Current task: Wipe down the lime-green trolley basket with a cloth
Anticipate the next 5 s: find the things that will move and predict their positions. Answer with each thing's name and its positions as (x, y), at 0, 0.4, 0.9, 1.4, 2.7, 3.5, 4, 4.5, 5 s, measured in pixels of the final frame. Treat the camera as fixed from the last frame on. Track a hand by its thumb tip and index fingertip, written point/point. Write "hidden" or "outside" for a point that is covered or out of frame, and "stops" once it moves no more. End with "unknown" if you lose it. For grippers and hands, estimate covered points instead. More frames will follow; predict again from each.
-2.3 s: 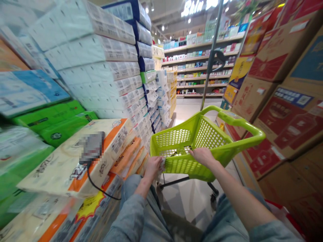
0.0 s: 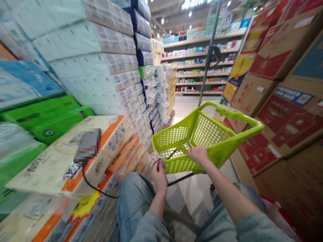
patterned cloth: (158, 162) (163, 164) (164, 165) (160, 157) (164, 155) (174, 169) (162, 153) (166, 166) (170, 177)
left hand: (160, 162)/(161, 160) (165, 166)/(166, 167) (165, 168)/(166, 170) (163, 156)/(164, 157) (163, 151)/(162, 151) (173, 164)/(173, 165) (161, 150)/(161, 150) (162, 165)/(162, 166) (170, 177)/(168, 171)
right hand: (189, 149)/(193, 154) (194, 148)/(197, 154) (187, 149)/(191, 154) (188, 150)/(192, 155) (186, 156)/(192, 162) (189, 154)/(194, 160) (185, 153)/(190, 159) (183, 151)/(187, 157) (179, 152)/(184, 157)

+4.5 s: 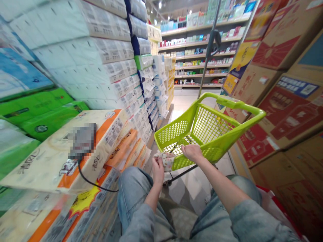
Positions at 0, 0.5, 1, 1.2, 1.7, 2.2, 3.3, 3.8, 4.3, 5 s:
patterned cloth: (165, 160) (169, 170) (168, 167) (169, 169) (158, 163) (158, 148) (157, 148) (165, 157) (160, 150) (161, 152)
left hand: (160, 160)/(161, 161) (169, 170)/(167, 165) (166, 166)/(165, 162) (167, 169)/(166, 165) (158, 161)/(157, 159) (158, 144)/(156, 143) (159, 147)/(158, 145) (163, 153)/(162, 151) (160, 148)/(159, 146) (159, 149)/(158, 149)
right hand: (182, 146)/(186, 151) (178, 146)/(183, 151) (177, 146)/(182, 151) (177, 146)/(182, 151) (178, 146)/(183, 151) (178, 148)/(183, 153) (180, 148)/(186, 154) (183, 149)/(190, 154) (188, 150)/(194, 155) (178, 165)/(186, 169)

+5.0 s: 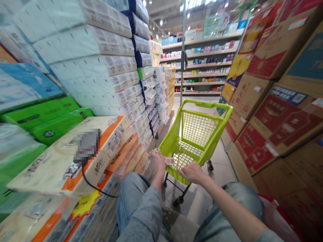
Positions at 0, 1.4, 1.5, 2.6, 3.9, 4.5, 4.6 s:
patterned cloth: (161, 157) (163, 148) (163, 150) (165, 153) (162, 143) (161, 152) (162, 146)
left hand: (159, 155)/(158, 154) (167, 150)/(165, 149) (167, 153)/(165, 151) (168, 156)/(166, 153) (166, 142)/(163, 142) (166, 153)/(163, 152) (167, 146)/(164, 146)
right hand: (178, 170)/(186, 175) (178, 174)/(185, 175) (178, 173)/(185, 175) (182, 176)/(188, 178) (180, 181)/(187, 182) stops

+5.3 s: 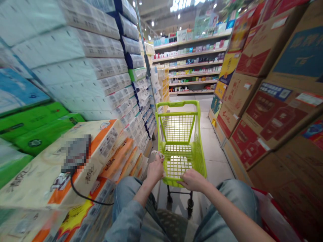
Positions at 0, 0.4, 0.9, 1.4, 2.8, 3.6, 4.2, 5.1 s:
lime-green shopping trolley: (180, 146) (181, 143) (178, 138) (175, 138) (178, 139) stops
patterned cloth: (157, 157) (160, 159) (162, 156) (160, 156) (161, 163) (160, 163) (163, 161) (162, 156)
left hand: (162, 161)/(161, 159) (165, 163)/(163, 161) (167, 156)/(163, 155) (163, 155)/(161, 156) (161, 164)/(162, 160) (163, 161)/(166, 158) (165, 161)/(168, 159) (164, 156)/(165, 156)
right hand: (178, 182)/(185, 182) (181, 177)/(187, 177) (180, 166)/(186, 165) (175, 166)/(178, 164) (173, 169)/(181, 168) (177, 171)/(184, 171) (180, 174)/(187, 174) (180, 174)/(187, 174)

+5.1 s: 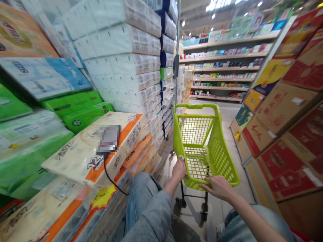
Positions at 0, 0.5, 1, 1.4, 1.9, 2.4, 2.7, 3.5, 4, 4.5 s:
lime-green shopping trolley: (201, 148) (202, 147) (205, 148) (206, 149) (207, 152) (209, 153) (210, 152) (209, 152) stops
patterned cloth: (181, 159) (182, 162) (185, 163) (185, 157) (189, 164) (191, 166) (189, 155) (185, 149) (189, 153) (182, 140)
left hand: (183, 160)/(184, 160) (184, 164)/(184, 164) (188, 165)/(189, 164) (187, 158)/(186, 158) (190, 164)/(189, 162) (193, 167)/(191, 164) (190, 154)/(190, 155) (184, 146)/(186, 147) (197, 158)/(193, 157) (188, 143)/(183, 141)
right hand: (201, 184)/(207, 185) (188, 176)/(194, 180) (194, 180)/(200, 184) (195, 182)/(201, 186) (200, 187)/(207, 192) (198, 175)/(200, 181) (200, 177)/(202, 182) (205, 178)/(206, 182) (201, 177)/(202, 181) (203, 179)/(204, 181)

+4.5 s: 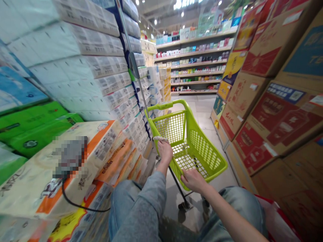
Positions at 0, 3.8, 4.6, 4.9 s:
lime-green shopping trolley: (184, 146) (178, 144) (172, 145) (171, 144)
patterned cloth: (161, 141) (166, 148) (173, 154) (162, 149)
left hand: (166, 142)/(162, 140) (167, 146)/(169, 146) (171, 156)/(177, 151) (159, 150)/(163, 147)
right hand: (183, 175)/(184, 177) (178, 160)/(183, 164) (184, 160)/(186, 164) (185, 159)/(187, 164)

